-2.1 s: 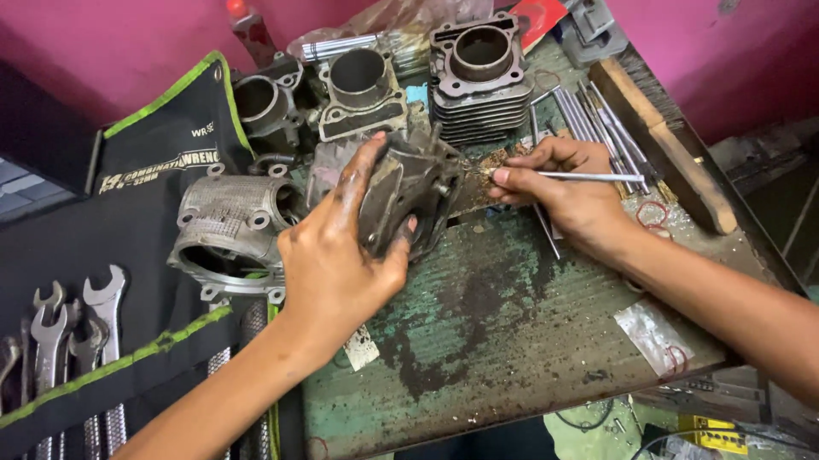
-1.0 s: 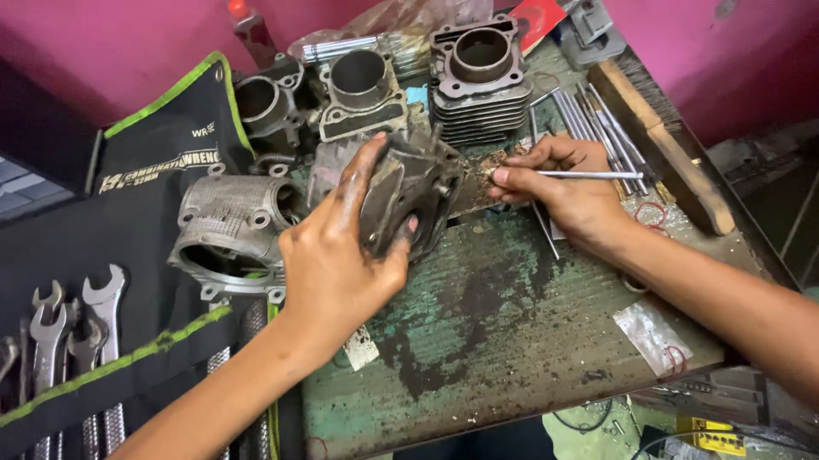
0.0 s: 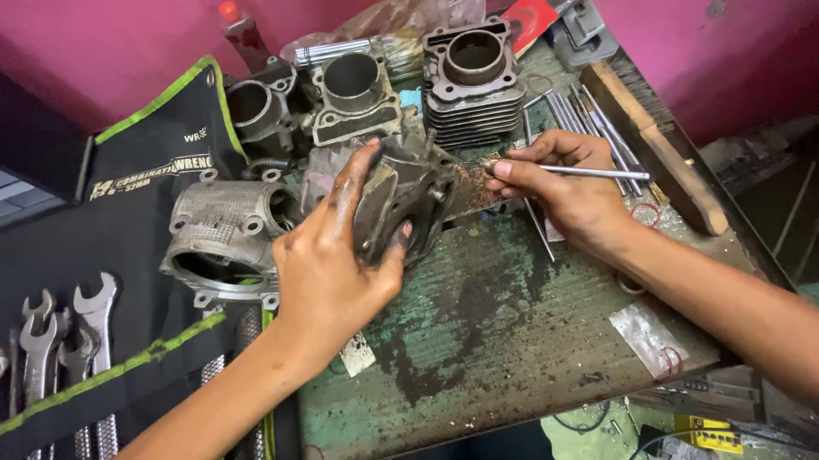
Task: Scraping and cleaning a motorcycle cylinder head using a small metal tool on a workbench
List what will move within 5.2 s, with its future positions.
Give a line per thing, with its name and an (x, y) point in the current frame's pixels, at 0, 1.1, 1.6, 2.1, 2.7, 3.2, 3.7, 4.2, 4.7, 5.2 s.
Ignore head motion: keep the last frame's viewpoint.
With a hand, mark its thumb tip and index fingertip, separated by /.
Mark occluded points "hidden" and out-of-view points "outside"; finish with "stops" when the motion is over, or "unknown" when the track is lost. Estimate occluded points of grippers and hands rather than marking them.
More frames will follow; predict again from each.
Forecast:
thin metal scraping tool: (566, 170) (569, 167) (566, 170) (562, 171) (573, 174) (562, 175) (549, 190) (545, 175) (532, 178) (564, 175)
left hand: (398, 231)/(371, 148) (401, 235)/(368, 147) (399, 233)/(371, 145) (395, 233)/(367, 143) (396, 233)/(369, 144) (394, 232)/(368, 143) (397, 233)/(368, 146) (400, 234)/(365, 135) (406, 218)/(369, 123) (319, 204)/(376, 134)
right hand: (500, 168)/(511, 163) (493, 172)/(502, 169) (496, 170)/(507, 168) (496, 173)/(509, 171) (498, 171)/(509, 168) (487, 173)/(495, 169) (469, 188)/(479, 180) (476, 167)/(487, 163) (464, 174)/(481, 176) (495, 166)/(506, 161)

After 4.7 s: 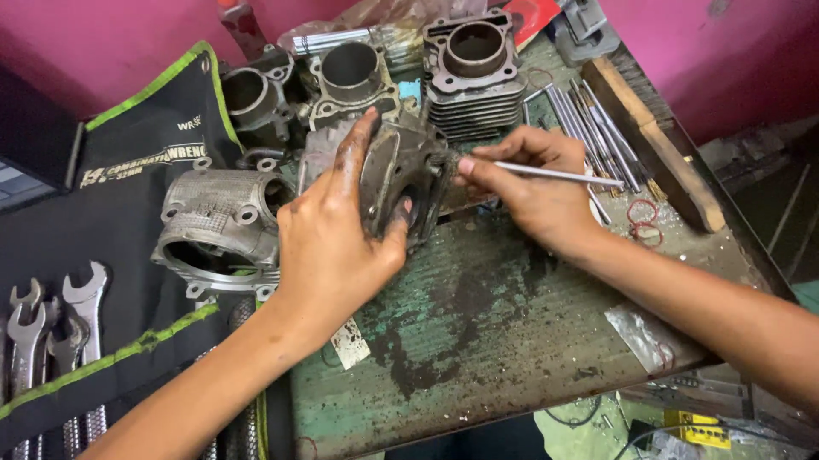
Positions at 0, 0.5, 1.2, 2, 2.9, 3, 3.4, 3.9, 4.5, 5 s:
grey motorcycle cylinder head: (379, 178) (374, 184) (367, 186) (369, 188) (378, 200) (378, 202) (368, 191) (372, 183) (363, 176) (362, 181)
thin metal scraping tool: (531, 170) (563, 167) (568, 170) (557, 178) (568, 168) (568, 167) (564, 154) (505, 114) (496, 113) (502, 90)
left hand: (404, 209)/(367, 110) (315, 189)/(374, 122) (309, 188)/(375, 104) (389, 109)/(406, 114) (394, 79)/(386, 125) (391, 79)/(381, 136) (376, 74)/(356, 120) (363, 119)/(336, 97) (385, 178)/(356, 112) (355, 143)/(335, 102)
right hand: (463, 165)/(480, 167) (493, 157)/(505, 153) (498, 162)/(511, 157) (485, 170)/(496, 157) (499, 159)/(508, 144) (499, 160)/(506, 145) (490, 159)/(499, 136) (441, 127)/(456, 117) (430, 125)/(449, 113) (435, 93)/(454, 86)

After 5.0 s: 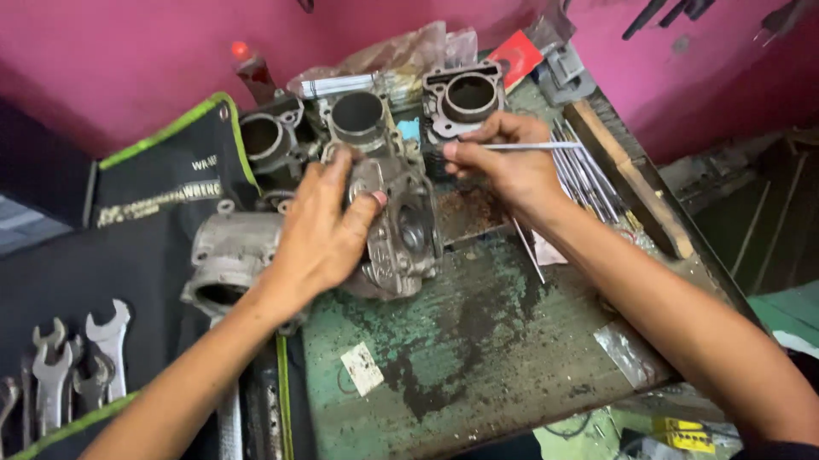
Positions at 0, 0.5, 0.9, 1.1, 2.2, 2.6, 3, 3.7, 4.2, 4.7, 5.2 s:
thin metal scraping tool: (502, 147) (491, 167) (501, 147) (483, 158) (513, 173) (511, 204) (511, 209) (498, 204) (489, 216) (487, 207) (489, 207)
left hand: (377, 198)/(355, 157) (354, 182)/(346, 155) (363, 193)/(356, 159) (364, 195)/(357, 158) (362, 203)/(358, 168) (360, 201)/(355, 165) (355, 195)/(351, 161) (355, 187)/(350, 156) (356, 185)/(344, 153) (353, 187)/(332, 154) (356, 186)/(336, 152)
right hand: (443, 149)/(459, 141) (424, 175)/(442, 167) (432, 153)/(450, 147) (417, 168)/(436, 162) (443, 172)/(461, 164) (443, 219)/(458, 202) (447, 217)/(459, 210) (440, 208)/(454, 197) (432, 213)/(443, 209) stops

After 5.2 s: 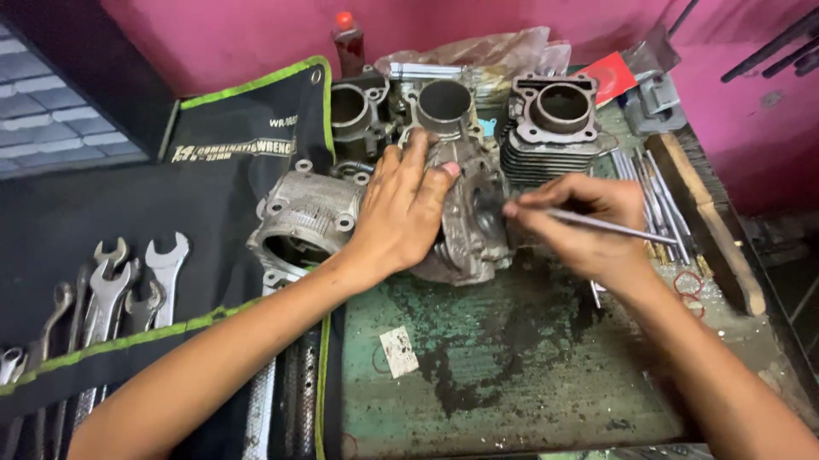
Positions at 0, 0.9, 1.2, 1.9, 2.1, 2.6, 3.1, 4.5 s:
thin metal scraping tool: (576, 218) (563, 230) (581, 219) (580, 217) (569, 225) (569, 222) (588, 228) (583, 217)
right hand: (511, 212)/(527, 207) (501, 213)/(515, 217) (513, 212)/(530, 209) (516, 209)/(529, 204) (506, 220)/(519, 214) (505, 220)/(518, 215) (511, 239)/(526, 232) (524, 206)/(532, 206)

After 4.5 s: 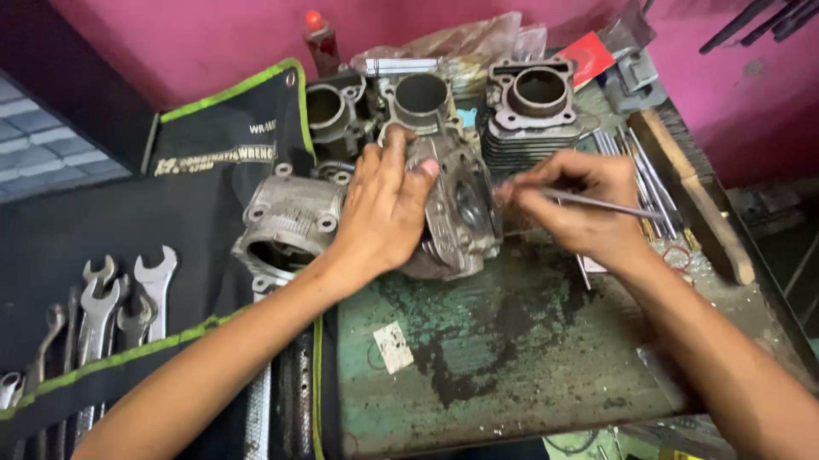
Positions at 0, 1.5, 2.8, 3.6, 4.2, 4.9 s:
thin metal scraping tool: (566, 197) (563, 205) (556, 207) (556, 207) (601, 172) (574, 204)
right hand: (507, 189)/(514, 189) (498, 207)/(508, 198) (490, 208)/(502, 201) (484, 211)/(500, 197) (523, 169)/(534, 156) (528, 209)/(536, 194)

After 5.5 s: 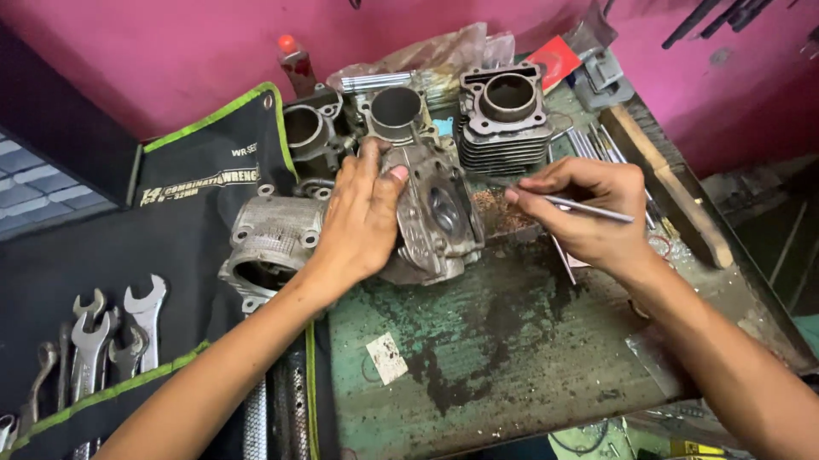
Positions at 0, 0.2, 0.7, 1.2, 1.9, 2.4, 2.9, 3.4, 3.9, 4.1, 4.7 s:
grey motorcycle cylinder head: (421, 212) (426, 220) (422, 223) (428, 228) (424, 220) stops
thin metal scraping tool: (563, 202) (541, 214) (541, 233) (545, 235) (556, 214) (546, 219) (548, 223) (549, 230) (565, 218) (560, 215) (549, 220)
left hand: (402, 187)/(383, 154) (401, 183)/(382, 152) (401, 188)/(390, 152) (400, 185)/(386, 149) (402, 187)/(390, 152) (411, 192)/(390, 154) (411, 194)/(393, 155) (410, 192)/(396, 153) (403, 188)/(394, 151) (408, 190)/(402, 154) (406, 183)/(406, 150)
right hand: (511, 195)/(529, 193) (501, 221)/(514, 212) (495, 231)/(514, 231) (505, 232)/(522, 236) (506, 207)/(520, 206) (497, 222)/(513, 218) (498, 228)/(514, 222) (496, 240)/(513, 234) (517, 218)/(536, 218) (511, 215)/(531, 219) (509, 224)/(525, 221)

